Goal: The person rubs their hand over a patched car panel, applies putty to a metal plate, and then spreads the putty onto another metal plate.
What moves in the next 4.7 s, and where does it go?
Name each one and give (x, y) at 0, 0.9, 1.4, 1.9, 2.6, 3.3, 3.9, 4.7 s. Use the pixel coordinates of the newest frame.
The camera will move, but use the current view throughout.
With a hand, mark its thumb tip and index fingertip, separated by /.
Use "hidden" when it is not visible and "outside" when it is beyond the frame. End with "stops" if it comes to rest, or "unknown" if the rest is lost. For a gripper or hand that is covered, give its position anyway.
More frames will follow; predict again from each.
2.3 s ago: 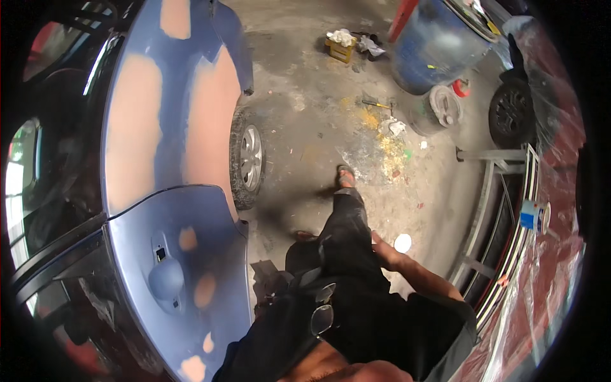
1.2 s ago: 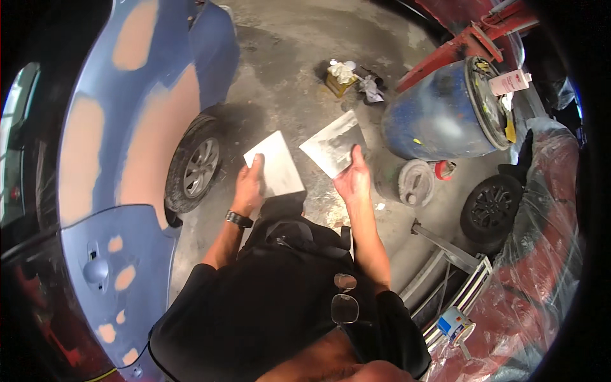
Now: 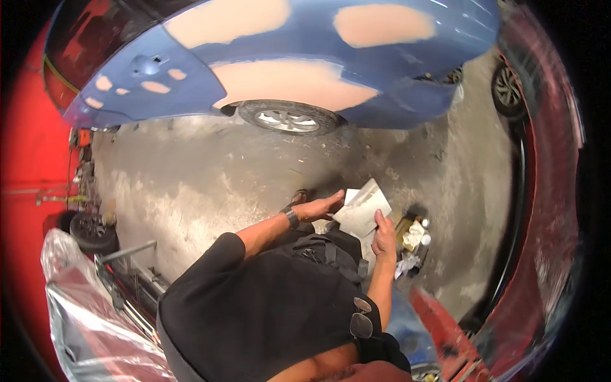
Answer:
square metal putty plate: (363, 210) (409, 215) (453, 209) (438, 191) hidden hidden hidden hidden
left hand: (340, 193)/(348, 203) (258, 106)/(253, 112) (346, 176)/(338, 175) (345, 159)/(354, 159) (258, 87)/(253, 99) (217, 107)/(220, 107) (272, 77)/(247, 82) (338, 175)/(346, 175)
right hand: (379, 212)/(370, 212) (418, 210)/(416, 220) (456, 208)/(456, 219) (439, 193)/(439, 200) (435, 181)/(440, 181) (427, 171)/(433, 169) (435, 177)/(441, 172) (430, 184)/(433, 181)

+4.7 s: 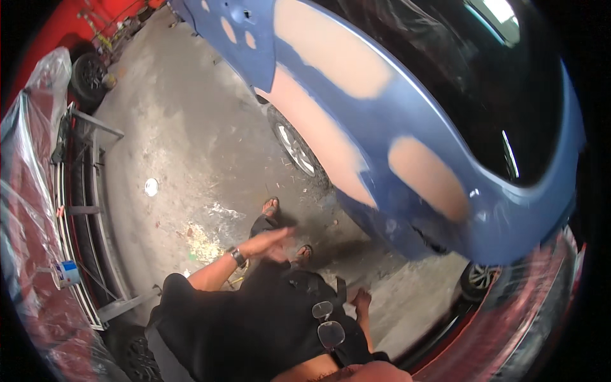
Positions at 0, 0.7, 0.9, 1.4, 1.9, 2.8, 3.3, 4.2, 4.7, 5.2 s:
square metal putty plate: hidden hidden (345, 309) (342, 307) (348, 312) (326, 289) (285, 236) (294, 211) (290, 201) (289, 200)
left hand: (286, 237)/(293, 238) outside outside (289, 239)/(306, 232) (249, 295)/(246, 286) (245, 237)/(243, 229) (260, 206)/(258, 207) (244, 167)/(242, 156) (314, 184)/(319, 170) (303, 184)/(316, 179)
right hand: (351, 292)/(355, 292) (343, 301)/(341, 303) (344, 304)/(340, 308) (347, 306)/(342, 311) (354, 309)/(349, 315) (329, 292)/(319, 297) (284, 240)/(281, 243) (285, 221)/(287, 221) (288, 209)/(290, 214) (289, 203)/(292, 207)

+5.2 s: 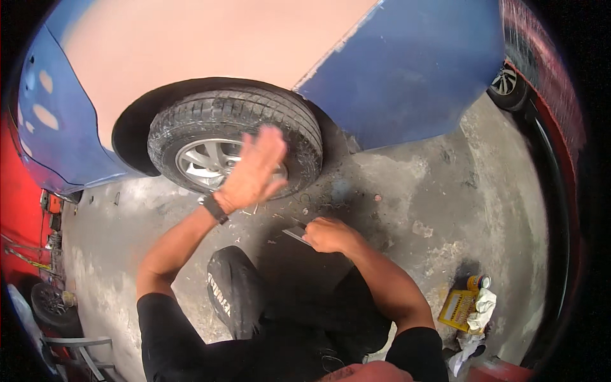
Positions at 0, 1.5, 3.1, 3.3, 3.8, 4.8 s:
square metal putty plate: (298, 236) (326, 229) (327, 231) (326, 231) (326, 231) (362, 160)
left hand: (281, 184)/(283, 145) (304, 94)/(299, 88) (307, 93)/(304, 86) (308, 96)/(302, 87) (302, 90)/(299, 86) (306, 102)/(303, 92)
right hand: (304, 238)/(314, 239) (325, 228)/(337, 225) (323, 229)/(335, 227) (321, 229)/(334, 226) (322, 228)/(336, 226) (385, 168)/(370, 179)

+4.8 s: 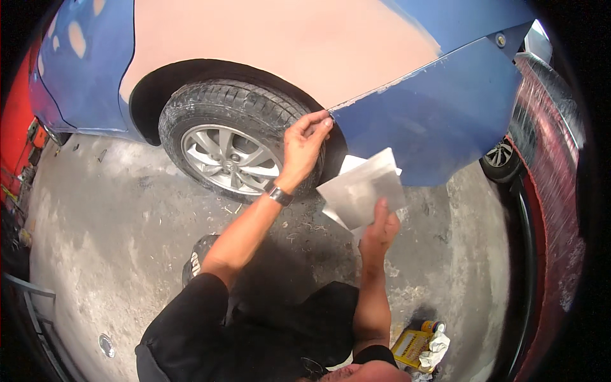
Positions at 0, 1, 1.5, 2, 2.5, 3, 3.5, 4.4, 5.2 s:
square metal putty plate: (362, 188) (359, 191) (335, 193) (313, 219) (317, 232) (313, 284) (310, 276) stops
square metal putty plate: (353, 167) (349, 171) (345, 175) (322, 211) (326, 229) (328, 277) hidden hidden hidden
left hand: (330, 125)/(328, 115) (338, 115)/(329, 110) (301, 135)/(304, 140) (316, 128)/(318, 115) (330, 134)/(330, 122) (343, 140)/(343, 126) (354, 142)/(349, 133) (344, 127)/(339, 119) (343, 124)/(338, 119)
right hand: (381, 200)/(364, 207) (376, 198)/(364, 205) (344, 205)/(341, 212) (325, 219)/(332, 228) (325, 236)/(331, 249) (313, 283)/(313, 300) (324, 283)/(314, 287) (318, 279)/(315, 272) (316, 280)/(312, 276)

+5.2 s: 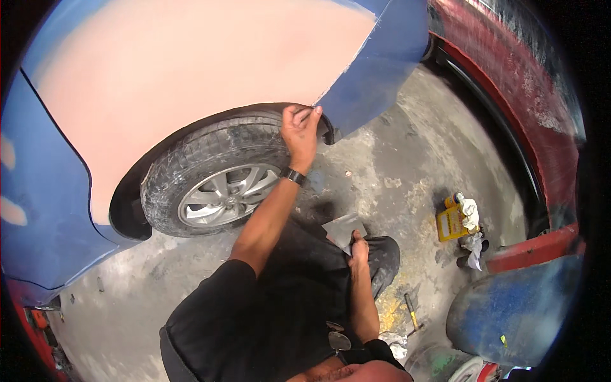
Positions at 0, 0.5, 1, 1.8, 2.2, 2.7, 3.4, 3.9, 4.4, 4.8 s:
square metal putty plate: (345, 232) (346, 234) (345, 234) (350, 235) (349, 235) (342, 234) (321, 231) stops
left hand: (316, 107)/(308, 106) (318, 107)/(313, 106) (323, 119)/(311, 106) (332, 119)/(321, 106) (328, 116)/(316, 106) (316, 115)/(309, 107) (305, 112)/(298, 105) (305, 96)/(298, 97) (335, 133)/(352, 102) (341, 72)/(367, 42)
right hand: (355, 230)/(349, 229) (357, 231)/(349, 231) (356, 231)/(350, 231) (359, 236)/(356, 237) (361, 234)/(354, 236) (353, 230)/(347, 231) (333, 233)/(325, 234) (331, 233)/(326, 238) (328, 234)/(321, 235) (329, 234)/(322, 235)

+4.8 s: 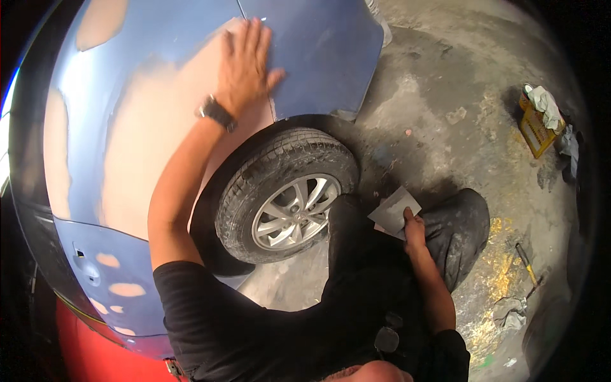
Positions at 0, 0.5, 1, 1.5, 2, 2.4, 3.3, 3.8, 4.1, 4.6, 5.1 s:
square metal putty plate: (394, 210) (399, 209) (400, 206) (410, 218) (406, 205) (401, 209) (389, 215) stops
left hand: (282, 71)/(270, 32) (340, 244)/(335, 229) (355, 210)/(373, 205) (368, 224)/(382, 230) (340, 179)/(343, 168) (301, 165)/(281, 137) (301, 111)/(309, 63) (223, 161)/(211, 113) (260, 133)/(251, 81) (289, 129)/(292, 80) (237, 119)/(209, 74)
right hand: (407, 209)/(402, 212) (412, 204)/(406, 206) (412, 199)/(407, 201) (417, 211)/(415, 214) (412, 199)/(411, 201) (409, 204)/(403, 204) (400, 212)/(395, 212) stops

